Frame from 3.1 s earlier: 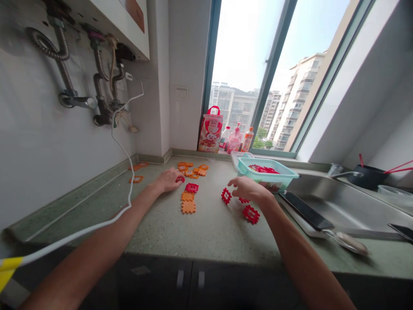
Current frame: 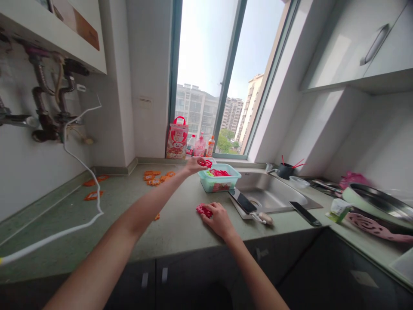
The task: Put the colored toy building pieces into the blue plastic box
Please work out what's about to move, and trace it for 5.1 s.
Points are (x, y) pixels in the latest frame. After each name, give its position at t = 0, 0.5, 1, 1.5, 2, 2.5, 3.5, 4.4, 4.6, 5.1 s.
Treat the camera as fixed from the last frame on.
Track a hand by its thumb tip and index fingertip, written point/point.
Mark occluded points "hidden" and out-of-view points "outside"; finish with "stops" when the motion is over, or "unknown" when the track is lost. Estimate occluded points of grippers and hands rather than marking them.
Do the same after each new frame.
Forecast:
red toy building piece: (204, 210) (202, 212) (217, 167) hidden hidden hidden hidden hidden hidden hidden
red toy building piece: (205, 211) (203, 213) (218, 167) hidden hidden hidden hidden hidden hidden hidden
red toy building piece: (206, 213) (204, 215) (218, 168) hidden hidden hidden hidden hidden hidden hidden
orange toy building piece: (157, 217) (157, 217) (157, 217) (157, 217) (157, 217) (157, 217) (148, 223) (157, 207) stops
orange toy building piece: (93, 195) (93, 195) (108, 190) (122, 185) (133, 181) hidden hidden hidden hidden hidden
orange toy building piece: (94, 181) (94, 181) hidden hidden hidden (148, 184) hidden hidden hidden hidden
left hand: (209, 169)/(206, 165) (153, 183)/(152, 176) (106, 185)/(102, 178) (113, 184)/(109, 179) (135, 191)/(136, 179) (153, 189)/(154, 178) (149, 191)/(151, 189) (142, 208)/(146, 201) (138, 210)/(144, 203) (132, 193)/(135, 185)
right hand: (202, 214)/(201, 206) (202, 217)/(199, 209) (215, 170)/(215, 166) (157, 187)/(163, 177) (152, 178)/(155, 173) (153, 185)/(153, 179) (147, 228)/(142, 223) (170, 190)/(167, 185) (170, 191)/(168, 187) (174, 187)/(172, 182)

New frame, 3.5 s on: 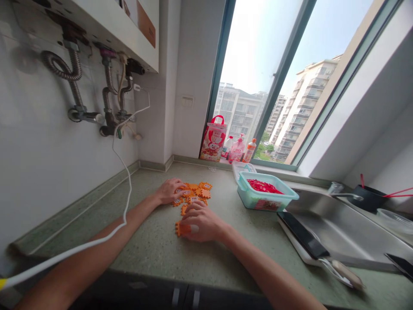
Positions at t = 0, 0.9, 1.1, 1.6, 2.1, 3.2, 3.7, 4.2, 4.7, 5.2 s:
orange toy building piece: (183, 229) (191, 212) stops
bunch of orange toy pieces: hidden (177, 197) (177, 200) (174, 188) (169, 189) (174, 189) (184, 191) (182, 192) (181, 192) (178, 182)
left hand: (184, 193)/(186, 190) (178, 211)/(181, 202) (174, 212)/(179, 204) (169, 191)/(171, 183) (167, 193)/(168, 188) (174, 196)/(173, 189) (187, 199)/(187, 189) (184, 200)/(185, 193) (185, 201)/(183, 193) (180, 185)/(175, 184)
right hand: (183, 238)/(178, 231) (205, 195)/(201, 189) (205, 197)/(203, 191) (209, 193)/(207, 186) (210, 190)/(208, 187) (207, 194)/(207, 190) (204, 199)/(204, 193) (205, 201)/(204, 195) stops

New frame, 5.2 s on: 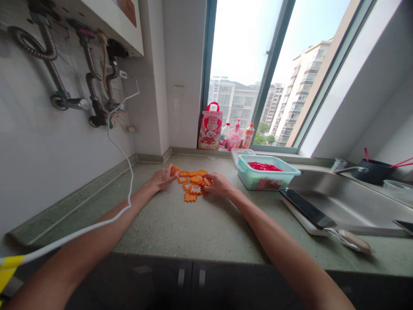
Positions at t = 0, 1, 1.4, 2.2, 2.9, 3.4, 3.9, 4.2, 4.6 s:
orange toy building piece: hidden (209, 180) (208, 181) (231, 171) hidden hidden (220, 178) (214, 182) (257, 145)
bunch of orange toy pieces: (176, 171) (187, 173) (186, 172) (186, 170) (207, 159) (261, 163) (260, 165) (260, 165) hidden
left hand: (178, 173)/(172, 173) (189, 177)/(185, 174) (186, 177)/(188, 171) (186, 173)/(187, 167) (208, 160)/(208, 153) (267, 164)/(261, 151) (196, 183)/(197, 173) (204, 198)/(207, 184) (203, 197)/(205, 184)
right hand: (203, 188)/(201, 179) (230, 160)/(226, 158) (211, 185)/(205, 182) (253, 153)/(254, 152) (217, 177)/(218, 172) unknown

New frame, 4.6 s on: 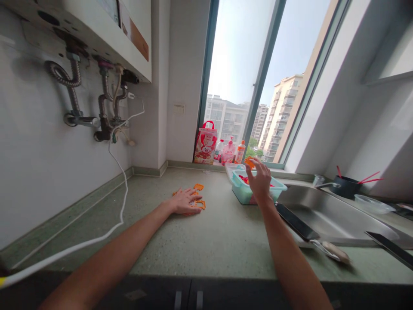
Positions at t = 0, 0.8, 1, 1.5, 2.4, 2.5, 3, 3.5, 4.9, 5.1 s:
orange toy building piece: hidden hidden hidden hidden (192, 202) (192, 201) (193, 203) (243, 161) hidden hidden
orange toy building piece: (199, 187) (199, 187) (204, 191) (251, 160) hidden hidden hidden hidden hidden hidden
left hand: (201, 211)/(203, 198) (201, 214)/(205, 197) (201, 209)/(201, 197) (200, 207)/(198, 197) (191, 193)/(194, 189) (184, 191)/(187, 188) (185, 193)/(184, 191) (184, 193)/(184, 191) (190, 197)/(191, 194) (190, 197)/(191, 194)
right hand: (247, 166)/(248, 160) (207, 194)/(202, 187) (206, 194)/(206, 193) (249, 166)/(253, 159) (201, 207)/(199, 203) (204, 205)/(202, 201) (194, 207)/(194, 205) (241, 166)/(246, 160) (205, 201)/(202, 198) (206, 201)/(203, 199)

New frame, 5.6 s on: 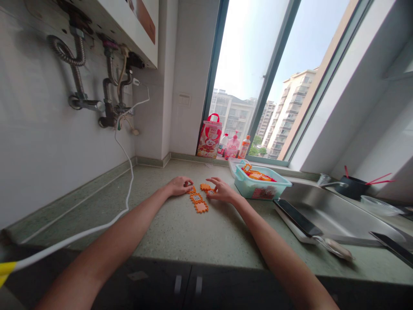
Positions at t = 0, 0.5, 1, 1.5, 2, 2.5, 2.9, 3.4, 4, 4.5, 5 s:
orange toy building piece: (201, 208) (201, 208) (201, 208) (201, 208) (201, 208) (201, 208) (201, 202) (221, 187) (216, 193) (211, 196) (287, 164)
orange toy building piece: (197, 199) (197, 199) (197, 199) (197, 199) (197, 199) (197, 199) (195, 197) (214, 196) (215, 196) (212, 197) (288, 166)
orange toy building piece: (192, 191) (192, 191) (192, 191) (192, 191) (192, 191) (191, 190) (191, 189) (196, 189) (202, 193) (209, 198) (285, 163)
orange toy building piece: (205, 187) (208, 189) (212, 190) (261, 156) (249, 170) hidden hidden hidden hidden hidden hidden
left hand: (192, 188)/(193, 185) (192, 188)/(193, 186) (192, 188)/(193, 186) (192, 188)/(193, 186) (193, 188)/(192, 186) (193, 187)/(193, 186) (193, 184)/(192, 186) (196, 190)/(196, 188) (196, 191)/(201, 190) (195, 188)/(201, 181) (195, 187)/(199, 182)
right hand: (208, 196)/(205, 180) (204, 194)/(207, 190) (208, 194)/(212, 191) (255, 155)/(261, 154) (245, 163)/(247, 169) (248, 152)/(245, 154) (195, 210)/(193, 201) (221, 190)/(215, 178) (215, 196)/(210, 191) (209, 201)/(205, 194) (283, 166)/(290, 161)

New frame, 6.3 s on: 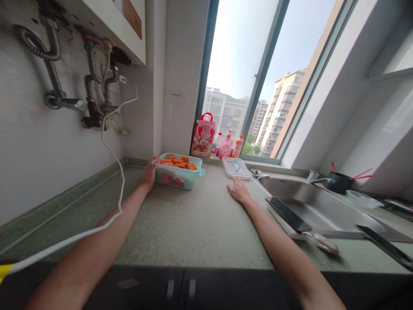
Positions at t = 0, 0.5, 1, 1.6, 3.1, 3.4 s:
light blue plastic box: (179, 171) (187, 175) (194, 175) hidden (204, 187) (203, 184)
translucent box lid with blue handle: (236, 169) (230, 166) (232, 160) (240, 138) (202, 169) (201, 168)
left hand: (159, 161)/(160, 159) (168, 166)/(168, 158) (176, 173)/(173, 159) unknown
right hand: (229, 184)/(231, 176) (232, 170)/(237, 168) (234, 174)/(239, 166) (234, 169)/(239, 157) unknown

